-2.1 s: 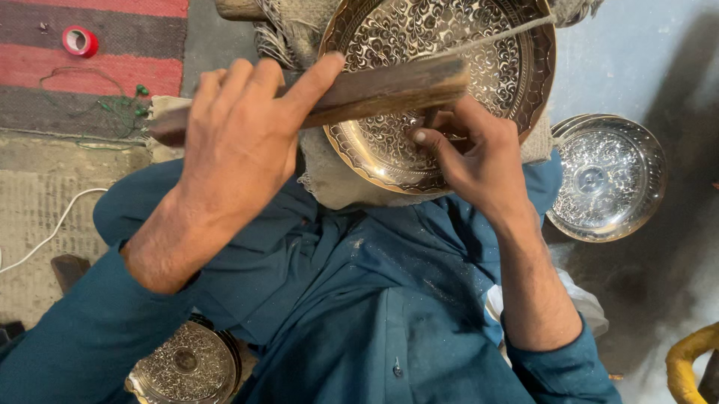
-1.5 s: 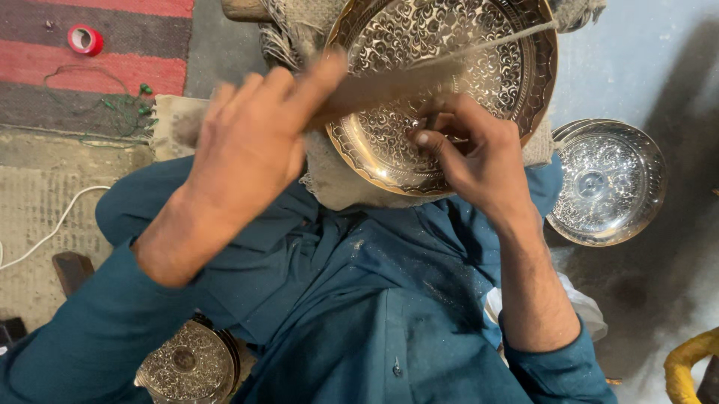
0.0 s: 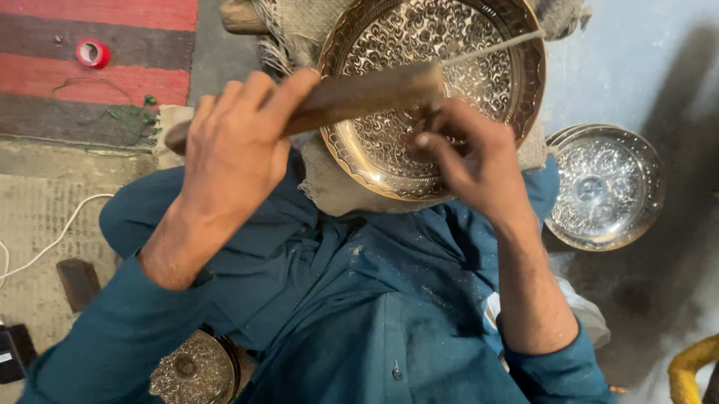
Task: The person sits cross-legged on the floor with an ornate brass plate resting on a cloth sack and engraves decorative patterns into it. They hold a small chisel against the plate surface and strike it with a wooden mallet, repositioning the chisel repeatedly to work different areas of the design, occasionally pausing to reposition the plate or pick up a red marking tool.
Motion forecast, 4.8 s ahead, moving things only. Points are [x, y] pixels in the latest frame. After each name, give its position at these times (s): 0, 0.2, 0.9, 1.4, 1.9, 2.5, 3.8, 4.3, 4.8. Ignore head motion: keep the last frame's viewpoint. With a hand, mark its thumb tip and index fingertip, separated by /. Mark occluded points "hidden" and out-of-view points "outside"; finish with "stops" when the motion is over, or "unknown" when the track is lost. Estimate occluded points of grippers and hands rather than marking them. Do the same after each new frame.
wooden mallet stick: [312, 107] [311, 93] [294, 164] [313, 135] [294, 102] [283, 167] [317, 92] [319, 76] [306, 96]
small metal chisel: [425, 121] [453, 113] [495, 79] [593, 22] [614, 30] [422, 88] [402, 92] [395, 91] [395, 95]
left hand: [277, 133]/[304, 68] [289, 158]/[280, 91] [335, 199]/[308, 176] [360, 169]/[324, 149] [336, 137]/[299, 116] [305, 216]/[271, 170] [289, 145]/[285, 67] [282, 127]/[291, 54] [277, 124]/[283, 52]
right hand: [423, 138]/[421, 114] [443, 124]/[441, 97] [497, 90]/[505, 60] [581, 23]/[592, 7] [596, 37]/[606, 8] [418, 106]/[418, 77] [399, 108]/[405, 92] [395, 110]/[397, 93] [397, 110]/[392, 93]

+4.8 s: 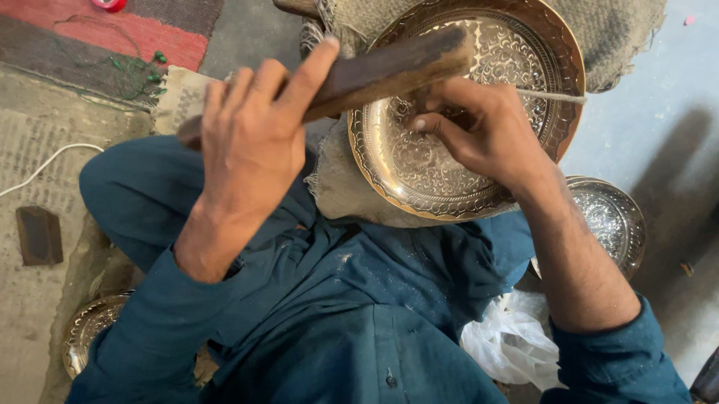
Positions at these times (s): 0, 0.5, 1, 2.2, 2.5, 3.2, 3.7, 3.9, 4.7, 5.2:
wooden mallet stick: [335, 90] [344, 78] [334, 68] [307, 91] [266, 126] [300, 172] [314, 140] [320, 143] [328, 126] [315, 110]
small metal chisel: [419, 109] [413, 105] [413, 106] [419, 108] [504, 96] [423, 126] [408, 132] stops
left hand: [297, 111]/[326, 40] [304, 116]/[315, 39] [298, 125]/[323, 52] [272, 134]/[286, 58] [283, 185]/[260, 138] [310, 223]/[293, 171] [314, 203]/[293, 143] [311, 201]/[295, 138] [299, 165]/[304, 95] [299, 154]/[293, 83]
right hand: [418, 123]/[417, 107] [414, 126]/[415, 104] [413, 125]/[411, 102] [421, 123]/[415, 105] [483, 103]/[496, 74] [419, 141]/[427, 136] [407, 148]/[405, 131] [404, 153]/[404, 143] [406, 151]/[407, 138] [406, 152]/[400, 135]

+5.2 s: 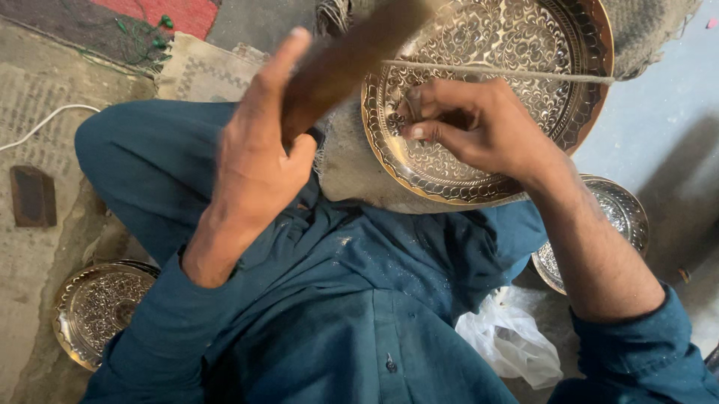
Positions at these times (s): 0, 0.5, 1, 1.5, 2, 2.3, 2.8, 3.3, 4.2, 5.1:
wooden mallet stick: [326, 81] [333, 86] [337, 94] [306, 86] [333, 92] [332, 53] [351, 61] [342, 84] [357, 76] [357, 81]
left hand: [306, 128]/[306, 48] [299, 136]/[314, 65] [296, 129]/[301, 60] [283, 140]/[283, 66] [303, 148]/[305, 68] [307, 116]/[307, 19] [302, 115]/[339, 38] [304, 111]/[338, 30] [312, 108]/[341, 33] [313, 109]/[341, 41]
right hand: [415, 134]/[410, 117] [413, 134]/[415, 117] [409, 136]/[408, 123] [411, 128]/[409, 110] [418, 129]/[422, 113] [418, 128]/[431, 115] [416, 127]/[428, 114] [420, 130]/[429, 117] [423, 132]/[424, 111] [421, 132]/[421, 110]

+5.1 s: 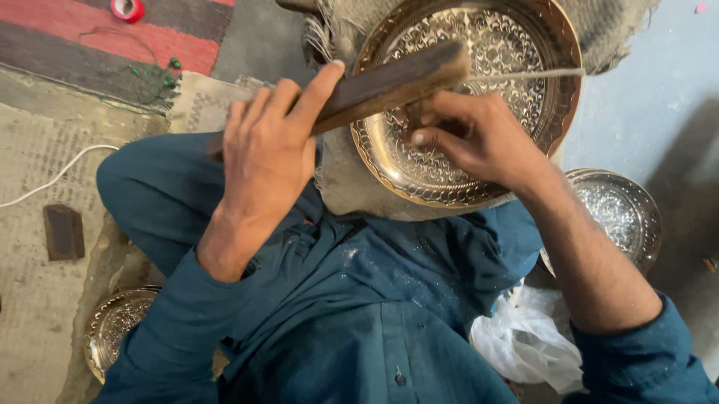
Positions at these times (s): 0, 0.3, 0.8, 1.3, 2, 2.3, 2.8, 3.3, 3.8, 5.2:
wooden mallet stick: [348, 101] [334, 77] [349, 90] [347, 94] [316, 92] [302, 121] [339, 102] [353, 94] [339, 95] [339, 82]
small metal chisel: [413, 121] [412, 120] [411, 122] [407, 121] [415, 108] [432, 106] [433, 114] [429, 114] stops
left hand: [310, 130]/[329, 67] [312, 127]/[315, 53] [308, 134]/[327, 68] [308, 133]/[320, 57] [286, 139]/[290, 72] [300, 176]/[287, 121] [309, 155]/[304, 94] [313, 135]/[342, 48] [306, 119]/[340, 44] [296, 114]/[341, 50]
right hand: [415, 142]/[414, 121] [414, 140]/[404, 116] [413, 138]/[407, 122] [412, 140]/[407, 126] [423, 121]/[412, 103] [430, 125]/[434, 112] [424, 127]/[431, 120] [424, 127]/[430, 116] [423, 127]/[429, 115] [419, 132]/[425, 124]

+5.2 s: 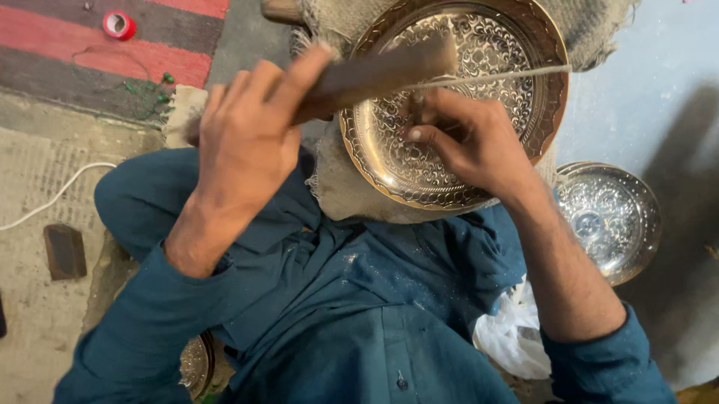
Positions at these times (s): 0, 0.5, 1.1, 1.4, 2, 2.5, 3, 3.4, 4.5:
wooden mallet stick: [331, 90] [283, 74] [319, 105] [311, 107] [309, 95] [319, 105] [274, 199] [284, 311] [312, 301]
small metal chisel: [417, 117] [416, 117] [418, 116] [412, 116] [412, 120] [405, 120] [638, 42] [598, 90] hidden
left hand: [290, 123]/[332, 58] [296, 124]/[278, 42] [280, 139]/[303, 69] [303, 167]/[288, 103] [305, 153]/[292, 80] [286, 139]/[298, 68] [256, 242]/[260, 195] [267, 306]/[275, 277] [343, 103]/[326, 77]
right hand: [413, 134]/[419, 127] [413, 131]/[413, 117] [416, 129]/[421, 123] [413, 131]/[408, 115] [411, 136]/[409, 124] [406, 139]/[405, 127] [593, 42]/[594, 56] [606, 32]/[601, 51] [455, 66]/[466, 91]

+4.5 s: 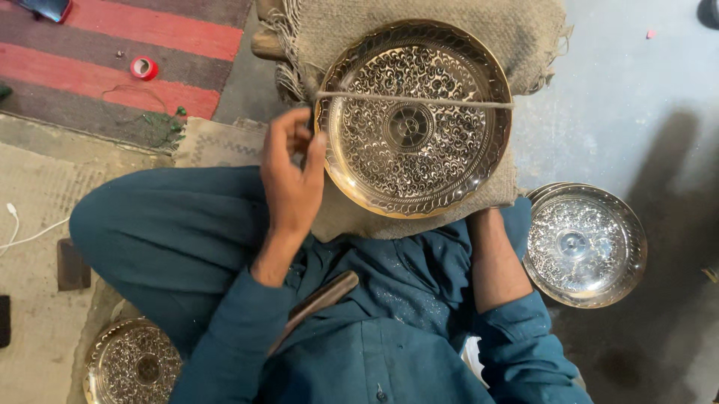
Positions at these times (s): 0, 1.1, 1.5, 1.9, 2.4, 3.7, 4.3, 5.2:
wooden mallet stick: [303, 314] [303, 314] [304, 311] [229, 265] [172, 209] [299, 138] [281, 132] [276, 153]
small metal chisel: hidden [576, 274] [542, 209] [434, 163] [408, 158] [361, 159] stops
left hand: [326, 127]/[310, 105] [305, 279]/[304, 271] [301, 334]/[299, 303] [215, 297]/[217, 251] [188, 235]/[170, 218] [284, 193]/[285, 119] [276, 186]/[272, 113] [265, 182]/[267, 117]
right hand: [430, 96]/[442, 118] [553, 268]/[562, 261] [538, 215]/[542, 203] [423, 172]/[435, 155] [394, 167]/[401, 164] [365, 172]/[363, 154] [363, 172]/[356, 156] [363, 170]/[348, 150]

